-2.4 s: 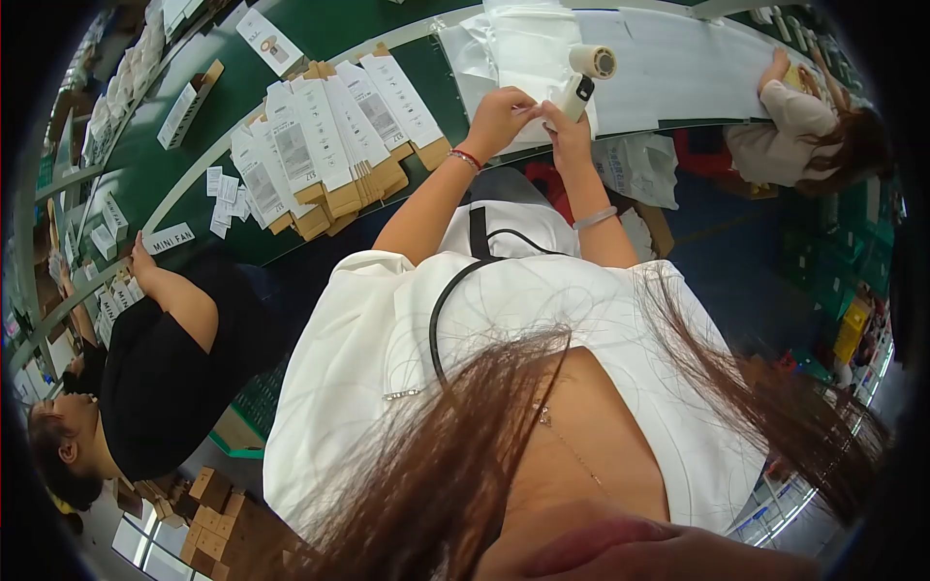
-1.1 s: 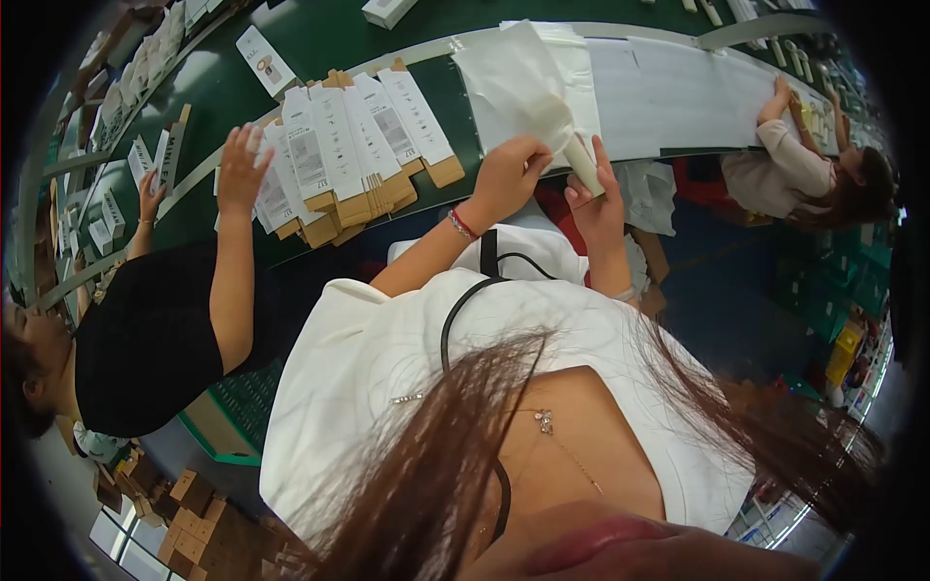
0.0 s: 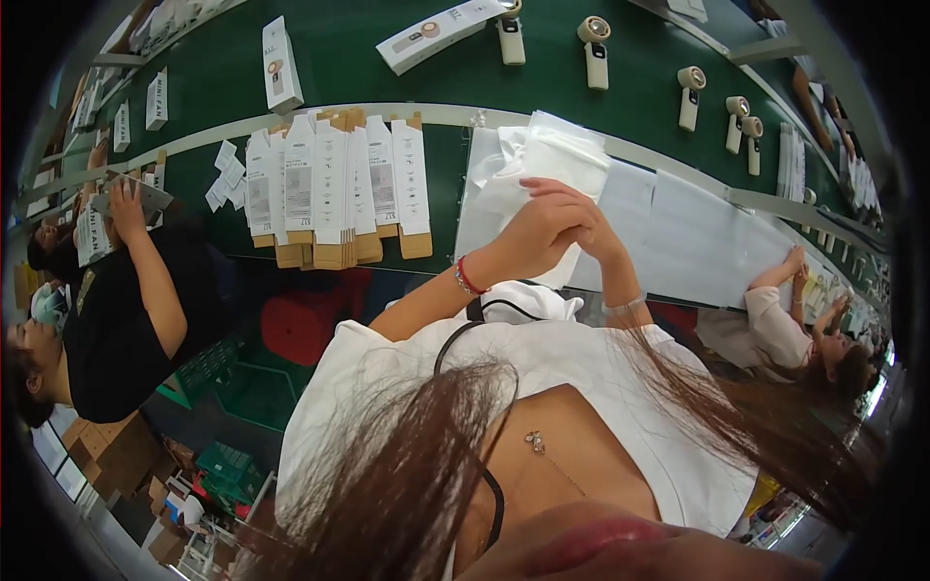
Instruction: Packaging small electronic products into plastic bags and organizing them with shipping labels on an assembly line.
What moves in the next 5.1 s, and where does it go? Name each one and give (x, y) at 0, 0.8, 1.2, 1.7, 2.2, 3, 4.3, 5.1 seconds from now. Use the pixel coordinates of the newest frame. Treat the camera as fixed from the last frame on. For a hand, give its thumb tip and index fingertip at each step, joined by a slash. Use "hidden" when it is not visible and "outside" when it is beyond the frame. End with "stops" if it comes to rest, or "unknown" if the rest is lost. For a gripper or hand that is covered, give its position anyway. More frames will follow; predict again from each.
cream handheld mini fan: (510, 32) (487, 24) (556, 108) (579, 252) (547, 264) (579, 157) (460, 94) (460, 94)
cream handheld mini fan: (594, 51) (594, 51) (594, 51) (594, 51) (594, 51) (594, 51) (581, 267) (542, 266)
translucent white plastic bag: (561, 167) (539, 215) (546, 220) (551, 190) (543, 192) (580, 151) (459, 98) (459, 98)
translucent white plastic bag: hidden hidden hidden hidden hidden (543, 215) (558, 192) (537, 211)
left hand: (573, 225)/(579, 226) (528, 269)/(529, 267) (532, 265)/(531, 266) (547, 236)/(545, 240) (534, 241)/(534, 240) (521, 271)/(528, 268) (540, 235)/(543, 233) (536, 259)/(537, 260)
right hand: (553, 220)/(539, 189) (483, 53)/(490, 48) (554, 147)/(546, 131) (538, 276)/(551, 261) (548, 279)/(564, 248) (565, 184)/(563, 171) (564, 295)/(569, 267) (550, 285)/(561, 249)

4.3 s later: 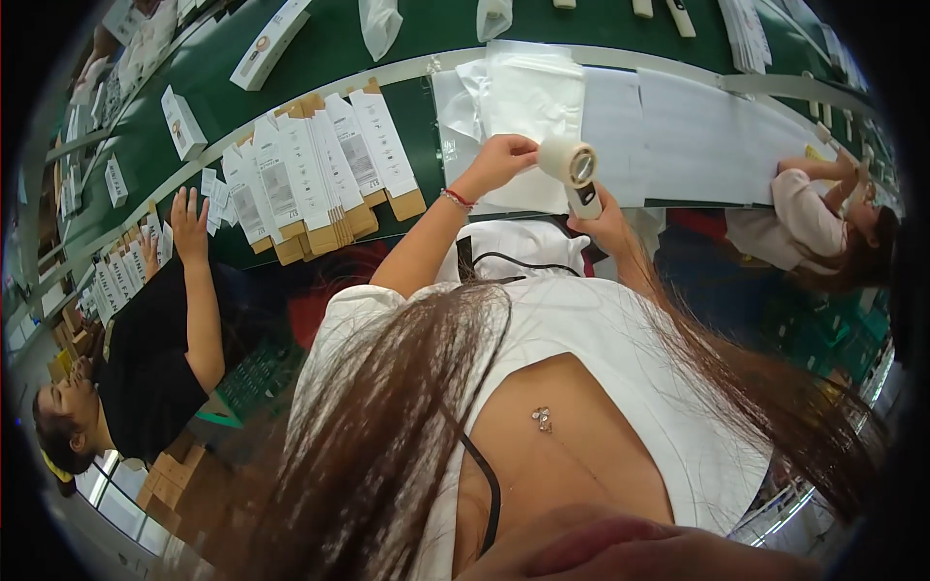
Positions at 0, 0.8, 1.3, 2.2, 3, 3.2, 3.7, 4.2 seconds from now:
cream handheld mini fan: (575, 177) (514, 219) (414, 178) outside (458, 36) stops
cream handheld mini fan: (564, 3) (564, 3) (564, 3) (564, 3) (520, 31) (575, 134) (536, 211) (534, 198)
translucent white plastic bag: (532, 109) (509, 129) (476, 128) outside (497, 33) stops
left hand: (532, 160)/(535, 158) (532, 185)/(534, 185) (571, 203)/(571, 206) (518, 201)/(522, 195) (519, 198)/(516, 201) (522, 196)/(520, 195) (514, 163)/(517, 164) (512, 170)/(513, 168)
right hand: (574, 217)/(572, 187) (554, 208)/(557, 169) (563, 201)/(563, 143) (560, 36)/(543, 20) (545, 72)/(533, 62) (573, 179)/(572, 161) (548, 237)/(550, 215) (549, 229)/(551, 207)

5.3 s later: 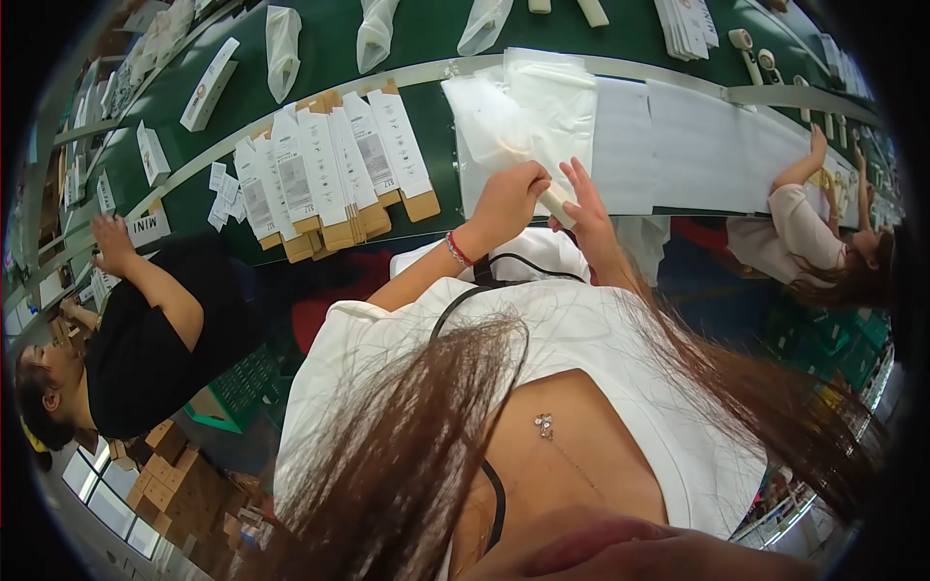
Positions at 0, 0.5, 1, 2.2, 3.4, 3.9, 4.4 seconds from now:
cream handheld mini fan: (535, 182) (577, 57) outside (394, 63) stops
cream handheld mini fan: (539, 6) (539, 6) (539, 6) (570, 182) (457, 16) (341, 69) (341, 69)
cream handheld mini fan: (591, 12) (591, 12) (591, 12) (591, 12) (591, 12) outside (547, 133)
translucent white plastic bag: (497, 131) (558, 49) outside (393, 67) stops
translucent white plastic bag: hidden (548, 121) (548, 121) (548, 119) (462, 16) (342, 69) (342, 69)
left hand: (542, 189)/(544, 191) (622, 190)/(629, 188) (535, 206)/(537, 200) (545, 159)/(549, 161) (540, 198)/(544, 195) (541, 207)/(538, 206) (525, 166)/(529, 166)
right hand: (563, 203)/(566, 167) (589, 193)/(575, 170) (600, 51)/(595, 43) (580, 226)/(578, 202) (496, 73)/(473, 72) (498, 15)/(502, 6) (567, 193)/(561, 157)

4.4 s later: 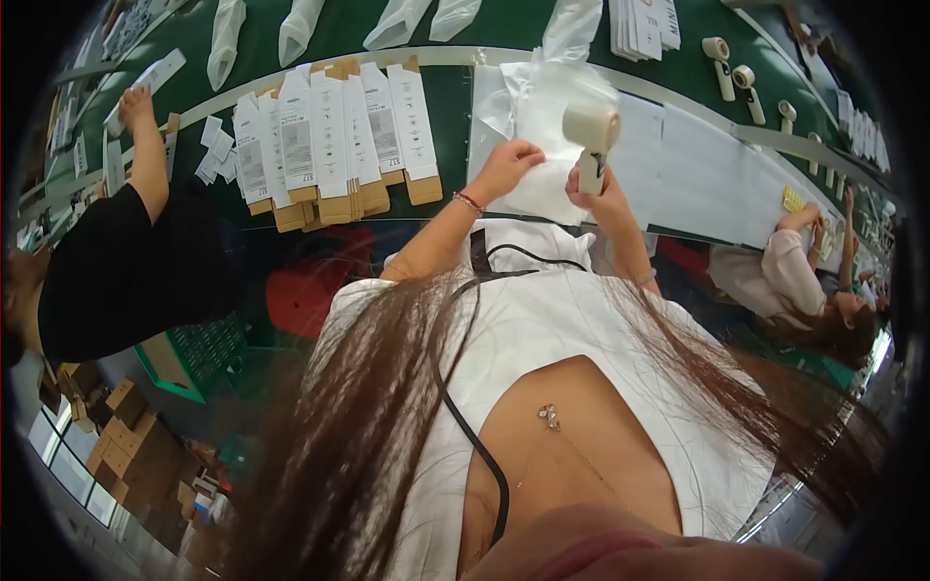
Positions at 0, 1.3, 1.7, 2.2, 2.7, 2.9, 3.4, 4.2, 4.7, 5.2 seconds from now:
cream handheld mini fan: (591, 147) (411, 168) (397, 157) (408, 161) (475, 191) (478, 191) (460, 180) (471, 28) stops
cream handheld mini fan: (719, 67) (719, 67) (719, 67) (719, 67) (719, 67) (719, 67) (719, 67) (719, 67) (653, 36) (637, 136)
translucent white plastic bag: (555, 131) (432, 163) (413, 153) (420, 155) (459, 175) (481, 187) (442, 169) (471, 30) stops
left hand: (536, 163)/(540, 163) (493, 176)/(489, 157) (388, 169)/(369, 160) (380, 157)/(382, 150) (470, 189)/(474, 194) (462, 190)/(465, 192) (501, 181)/(508, 181) (495, 186)/(498, 179) (531, 218)/(533, 212) (534, 206)/(533, 203)
right hand: (577, 197)/(577, 163) (494, 193)/(479, 157) (452, 188)/(434, 160) (439, 157)/(422, 145) (495, 177)/(478, 160) (508, 177)/(488, 158) (494, 193)/(480, 176) (521, 73)/(511, 58) (638, 57)/(651, 54) (600, 166)/(601, 150)

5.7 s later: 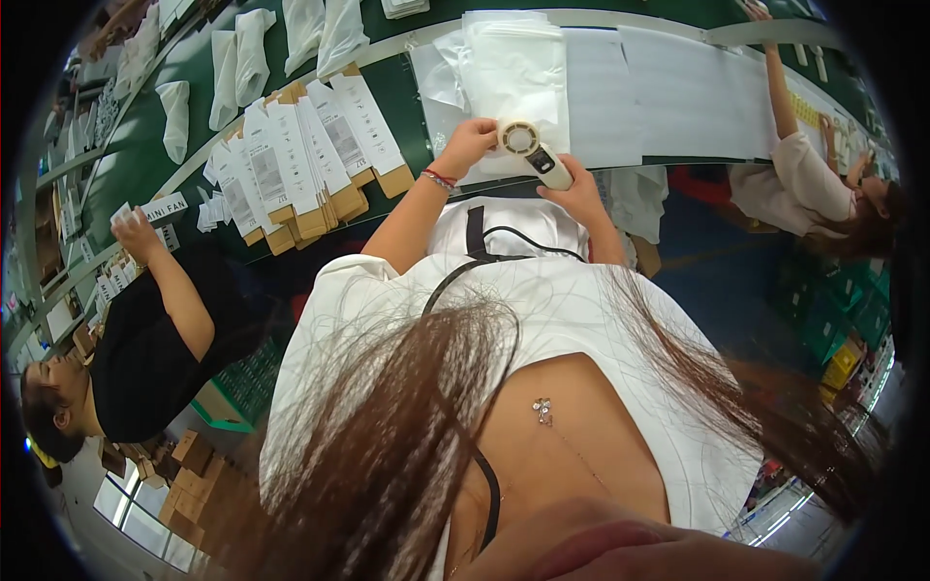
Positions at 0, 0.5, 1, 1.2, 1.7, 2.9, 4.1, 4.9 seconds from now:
cream handheld mini fan: (535, 154) (526, 155) (535, 115) (493, 108) outside outside stops
cream handheld mini fan: outside outside outside outside outside (525, 141) (453, 146) (396, 80)
translucent white plastic bag: (517, 87) (515, 90) (511, 98) (457, 91) outside outside stops
translucent white plastic bag: hidden hidden hidden hidden (521, 92) (516, 77) (429, 141) (355, 142)
left hand: (503, 139)/(509, 139) (491, 123)/(495, 123) (548, 167)/(546, 170) (532, 113)/(532, 116) (534, 147)/(536, 146) (510, 118)/(515, 116) (500, 156)/(506, 155) (486, 130)/(493, 128)
right hand: (546, 195)/(546, 166) (550, 187)/(547, 154) (529, 170)/(537, 110) (534, 172)/(514, 118) (518, 44)/(497, 38) (537, 187)/(531, 159) (511, 173)/(498, 122) (487, 134)/(465, 116)

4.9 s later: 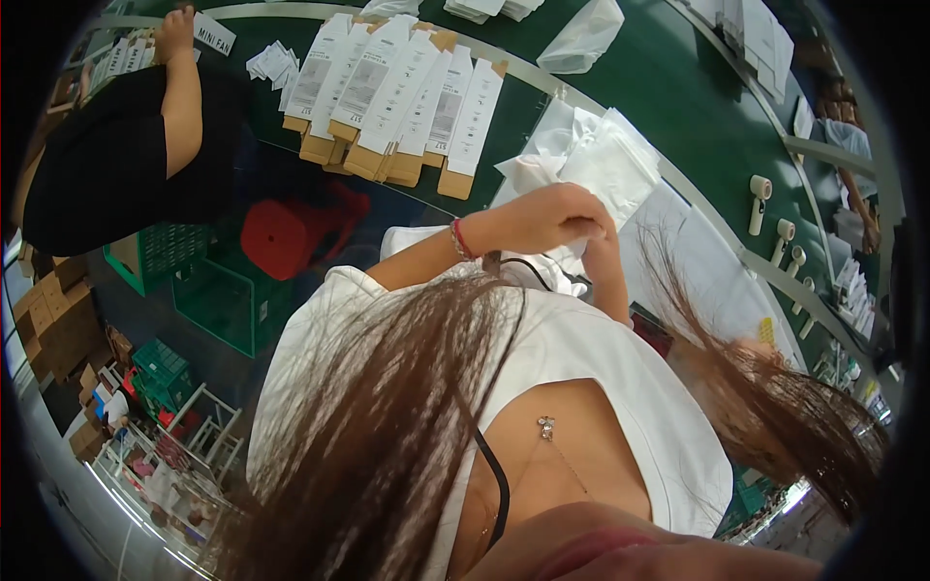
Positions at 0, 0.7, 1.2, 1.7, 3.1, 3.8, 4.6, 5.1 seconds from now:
cream handheld mini fan: (590, 162) (607, 91) stops
translucent white plastic bag: (533, 174) (607, 91) stops
white mini fan carton: (368, 80) (368, 75) (465, 152) (407, 175) (399, 219) (390, 228) (381, 253) (390, 242)
left hand: (591, 234)/(596, 237) (364, 100)/(344, 93) (463, 181)/(469, 159) (373, 143)/(423, 134) (401, 194)/(423, 183) (387, 202)/(409, 172) (374, 231)/(404, 197) (396, 194)/(413, 179)
right hand: (571, 223)/(567, 197) (558, 150)/(555, 122) (461, 178)/(465, 130) (417, 211)/(431, 185) (428, 246)/(422, 181) (416, 255)/(422, 181) (426, 245)/(442, 184) (423, 239)/(397, 210)

